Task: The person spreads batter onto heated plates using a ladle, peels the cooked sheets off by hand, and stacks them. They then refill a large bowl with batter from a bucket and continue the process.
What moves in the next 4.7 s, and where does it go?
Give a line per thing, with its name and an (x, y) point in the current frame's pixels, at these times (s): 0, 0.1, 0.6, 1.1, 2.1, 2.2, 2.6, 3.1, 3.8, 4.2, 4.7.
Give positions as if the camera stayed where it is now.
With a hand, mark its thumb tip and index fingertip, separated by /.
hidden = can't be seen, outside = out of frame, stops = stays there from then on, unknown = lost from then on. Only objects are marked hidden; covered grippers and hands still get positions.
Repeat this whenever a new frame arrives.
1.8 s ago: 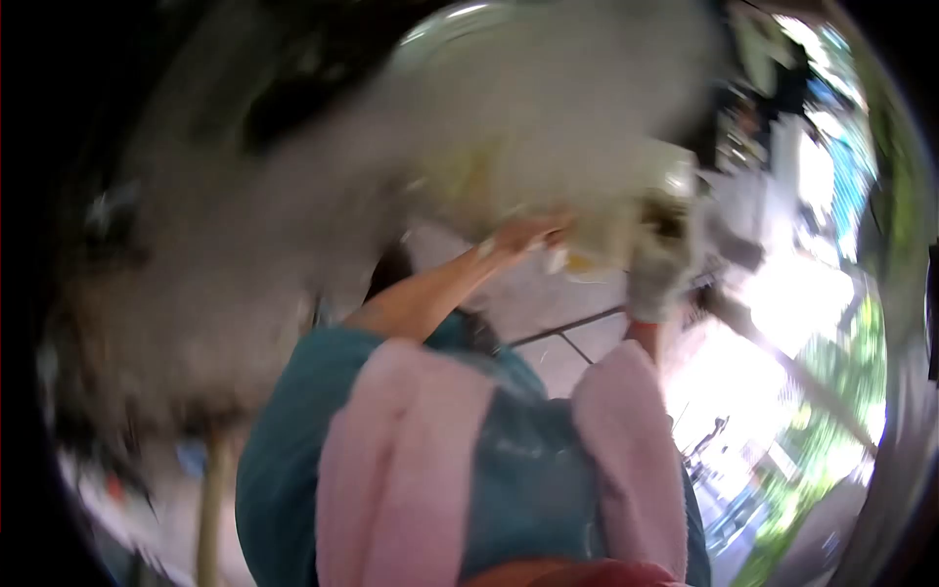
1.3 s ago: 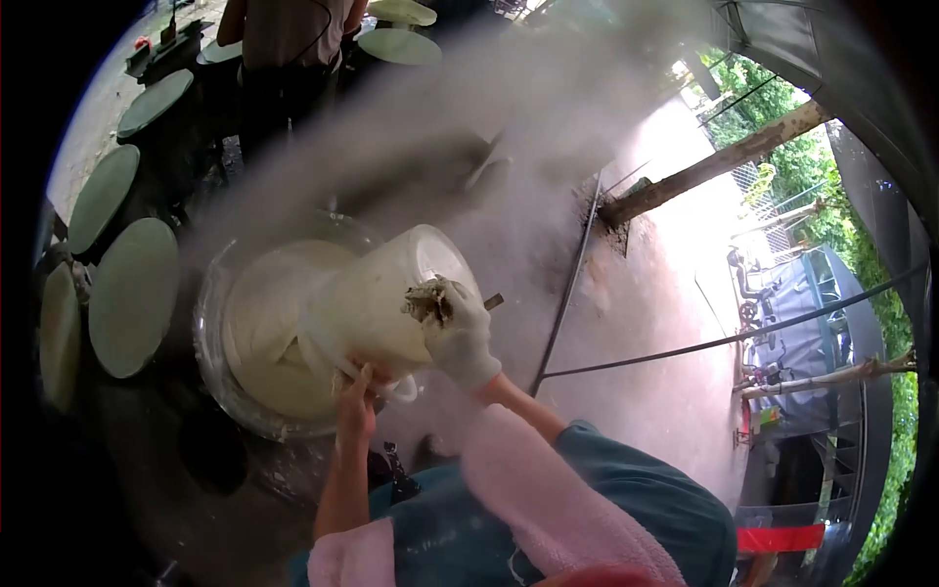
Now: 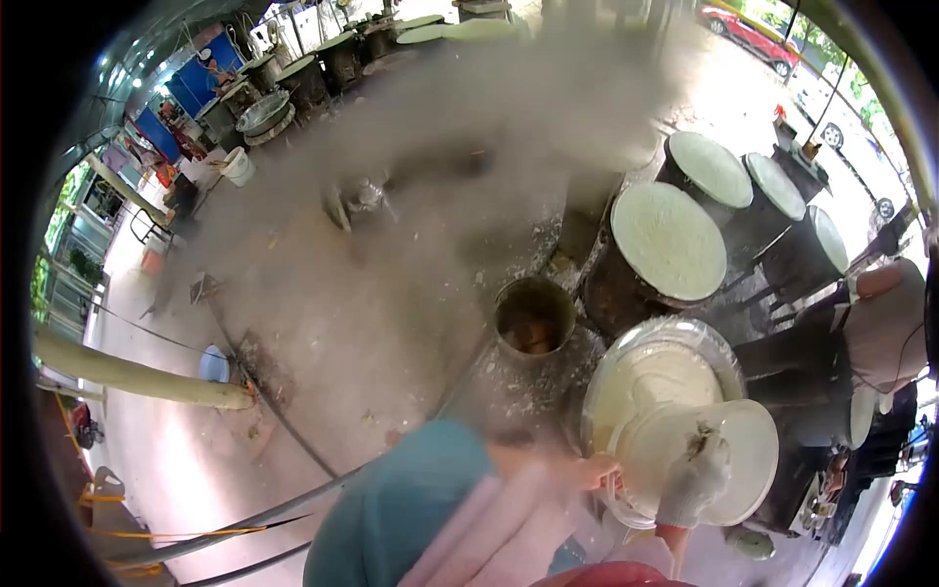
white plastic bucket: (697, 462) (705, 450) (736, 436) (762, 430) (805, 422) (802, 420) (735, 435) (741, 425) (746, 477) (656, 504) (425, 578)
left hand: (620, 470)/(623, 469) (625, 466)/(628, 465) (663, 471)/(669, 470) (702, 482)/(708, 474) (746, 475)/(747, 472) (744, 472)/(746, 469) (687, 458)/(688, 456) (682, 448)/(684, 445) (740, 450)/(744, 439) outside outside
right hand: (699, 442)/(706, 431) (690, 433)/(699, 420) (703, 465)/(705, 435) (777, 456)/(780, 439) (864, 448)/(873, 429) (866, 446)/(874, 429) (738, 416)/(740, 406) (721, 414)/(729, 402) (748, 558)/(755, 554) (669, 563)/(670, 559) (570, 577)/(570, 569)

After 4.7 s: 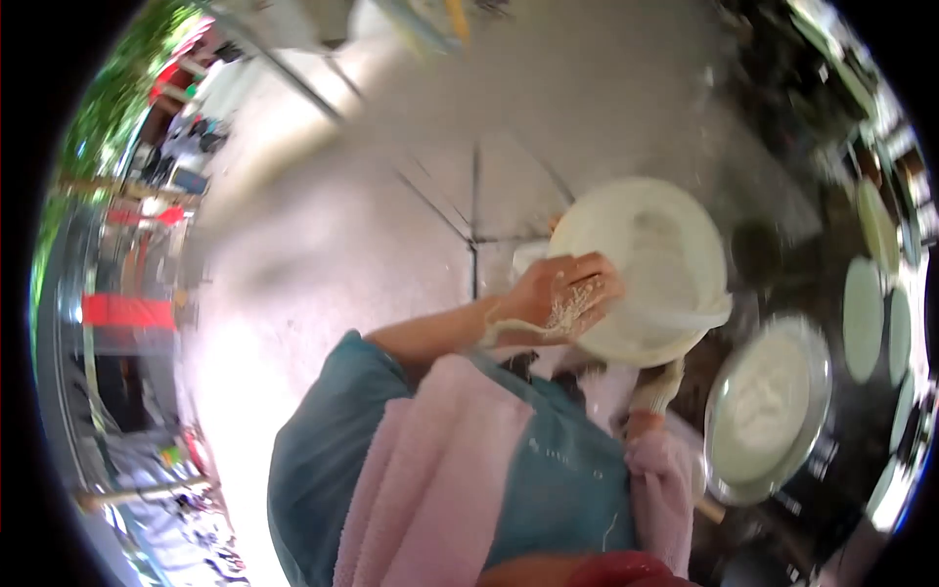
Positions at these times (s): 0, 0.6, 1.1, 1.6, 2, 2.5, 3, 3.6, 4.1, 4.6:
white plastic bucket: (640, 271) (216, 307) (279, 377) (262, 286) (258, 172) (266, 94) (293, 51) outside outside outside
left hand: (602, 305)/(615, 293) (256, 309)/(256, 310) (276, 404)/(272, 408) (263, 321)/(267, 326) (254, 202)/(256, 203) (251, 120)/(252, 121) (291, 66)/(291, 68) outside outside outside
right hand: (665, 421)/(667, 416) (390, 261)/(396, 257) (366, 207)/(368, 206) (327, 128)/(330, 125) (378, 90)/(385, 90) (375, 47)/(382, 47) (392, 16)/(395, 15) outside outside outside

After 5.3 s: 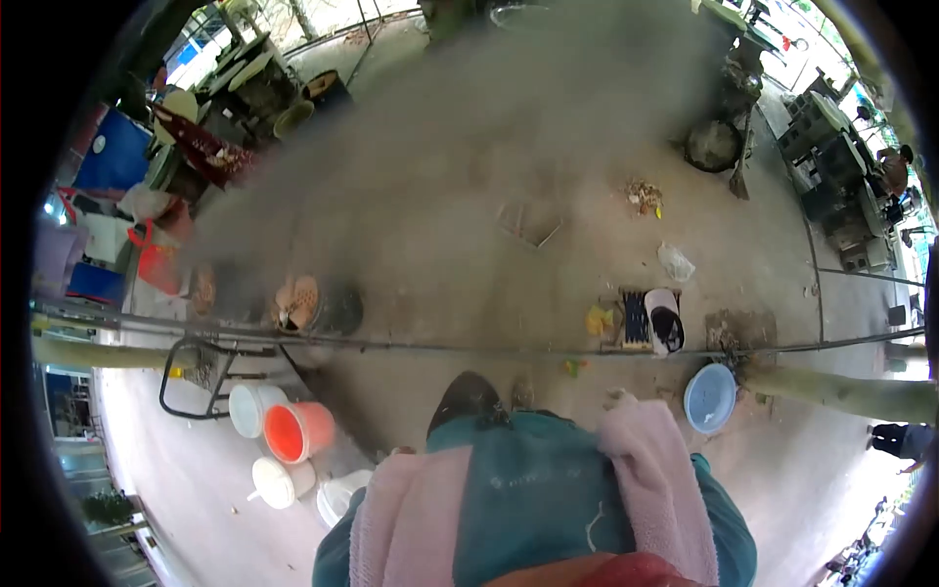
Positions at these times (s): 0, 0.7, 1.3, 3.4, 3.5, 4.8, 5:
metal ladle: hidden hidden outside (566, 36) (559, 36) (569, 32) (583, 20)
left hand: (404, 447)/(402, 447) (474, 172)/(469, 169) (648, 80)/(645, 81) (568, 58)/(564, 56) (562, 57)/(563, 56) (574, 51)/(576, 53) (586, 38)/(591, 37)
right hand: (608, 409)/(611, 400) (680, 273)/(681, 263) (756, 95)/(755, 90) outside/(601, 2) outside/(599, 1) outside outside

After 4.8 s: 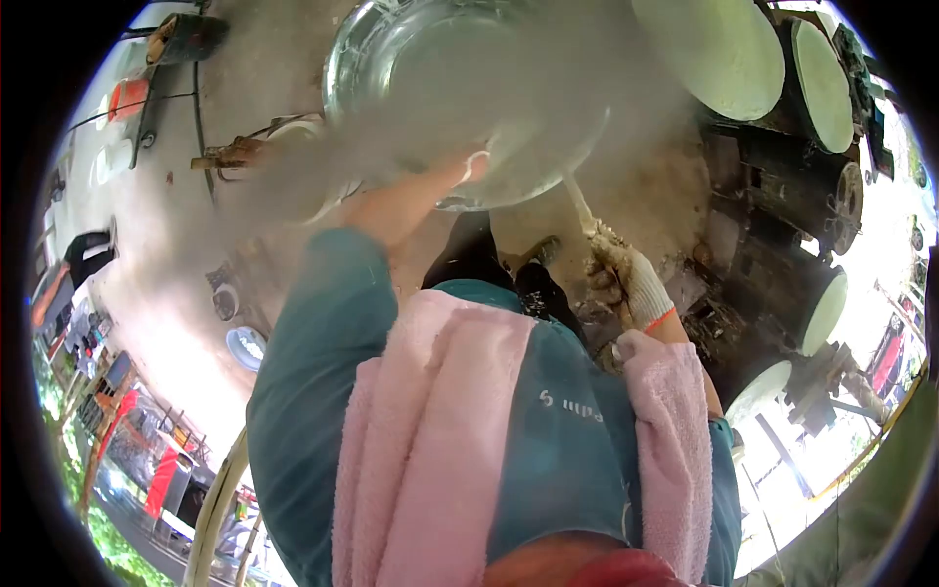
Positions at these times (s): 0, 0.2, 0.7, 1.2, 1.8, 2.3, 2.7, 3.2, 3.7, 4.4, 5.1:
metal ladle: (494, 144) (502, 177) (601, 313) (558, 152) (669, 71) (887, 152) (874, 142) (717, 159) (733, 156) hidden (735, 95)
long wooden spreader stick: (587, 220) (581, 261) (653, 337) (764, 274) (837, 190) (862, 108) hidden hidden (835, 63) (784, 25) hidden
thin round cooked sheet: (823, 85) (823, 85) (823, 85) (823, 85) (823, 85) (823, 85) (840, 99) hidden (761, 22) (714, 25) (787, 33)
large thin round cooked sheet: (714, 53) (714, 53) (714, 53) (714, 53) (714, 53) (714, 53) (714, 53) (714, 53) (714, 53) (714, 53) (788, 49)
left hand: (481, 158)/(477, 163) (496, 184)/(498, 198) (559, 312)/(578, 308) (477, 162)/(493, 179) (538, 87)/(563, 84) (748, 136)/(757, 136) (723, 135)/(743, 105) (563, 139)/(559, 132) (559, 153)/(567, 145) (572, 132)/(602, 102) (576, 95)/(603, 89)
right hand: (598, 240)/(598, 250) (602, 286)/(601, 292) (668, 404)/(662, 382) (740, 330)/(758, 296) (823, 200)/(827, 199) (843, 129)/(849, 135) (871, 128)/(874, 126) unknown

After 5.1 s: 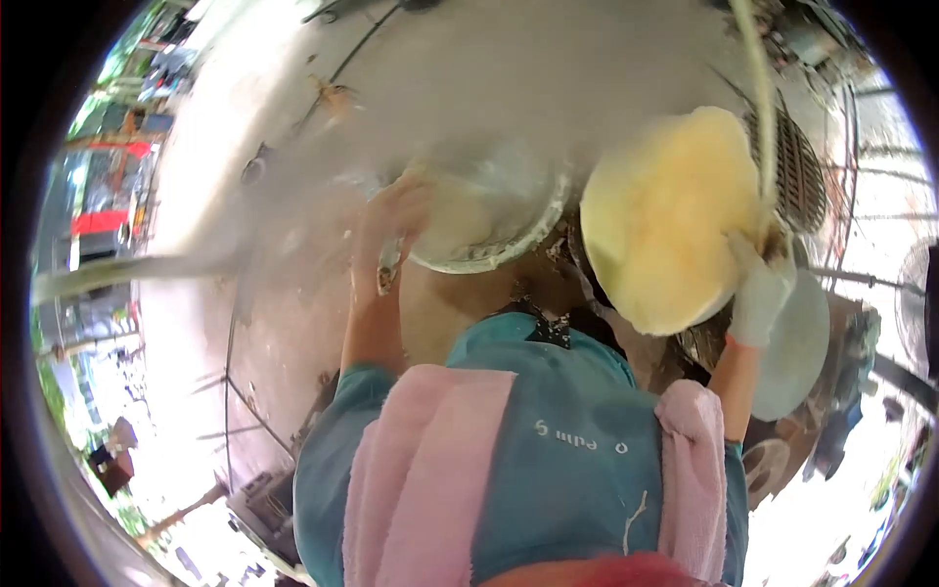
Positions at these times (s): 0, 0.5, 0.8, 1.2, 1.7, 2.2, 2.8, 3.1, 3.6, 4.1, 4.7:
metal ladle: (411, 179) (530, 123) (673, 333) (720, 478) (701, 586) (753, 514) (798, 415) (814, 357) (839, 300) (838, 312) (802, 294)
long wooden spreader stick: (764, 132) (828, 462) outside outside outside outside (720, 539) (796, 438) (795, 386) (802, 372) (820, 389)
thin round cooked sheet: (682, 217) (752, 380) (625, 574) outside outside outside outside outside hidden hidden hidden
large thin round cooked sheet: (663, 227) (752, 380) (625, 574) outside outside outside outside outside hidden hidden hidden
left hand: (403, 176)/(425, 182) (487, 155)/(479, 186) (650, 293)/(648, 326) (715, 459)/(712, 462) (711, 580)/outside (704, 581)/outside (815, 418)/(804, 416) (803, 359)/(805, 348) (833, 312)/(842, 300) (825, 331)/(817, 332) (793, 321)/(783, 322)
right hand: (738, 234)/(758, 213) (772, 454)/(806, 442) outside outside outside outside (673, 550)/(680, 549) (776, 454)/(777, 450) (782, 397)/(778, 392) (789, 397)/(784, 394) (807, 408)/(807, 400)

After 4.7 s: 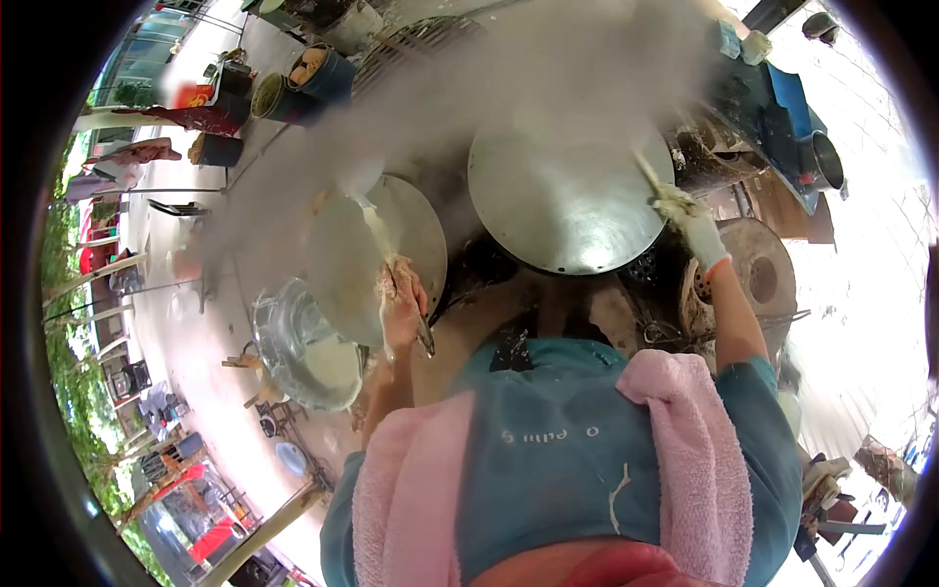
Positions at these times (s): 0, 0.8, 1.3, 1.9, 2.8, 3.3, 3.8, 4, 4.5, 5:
metal ladle: (381, 235) (395, 275) (410, 237) (477, 266) (364, 309) (416, 333) (438, 319) (428, 325) (436, 314) (467, 304)
long wooden spreader stick: (648, 173) (633, 154) (617, 185) (616, 238) (574, 286) (580, 294) (631, 266) (674, 222) (676, 239) (651, 267)
left hand: (401, 262)/(412, 263) (418, 321)/(410, 308) (421, 274)/(415, 257) (470, 311)/(460, 310) (376, 338)/(385, 342) (427, 362)/(437, 364) (449, 354)/(458, 358) (443, 362)/(453, 366) (451, 356)/(461, 362) (483, 329)/(488, 337)
right hand: (655, 212)/(653, 201) (648, 182)/(642, 173) (646, 193)/(634, 180) (655, 252)/(640, 244) (562, 273)/(563, 278) (602, 296)/(601, 296) (639, 280)/(653, 262) (666, 214)/(681, 200) (656, 254)/(661, 239) (662, 292)/(654, 287)

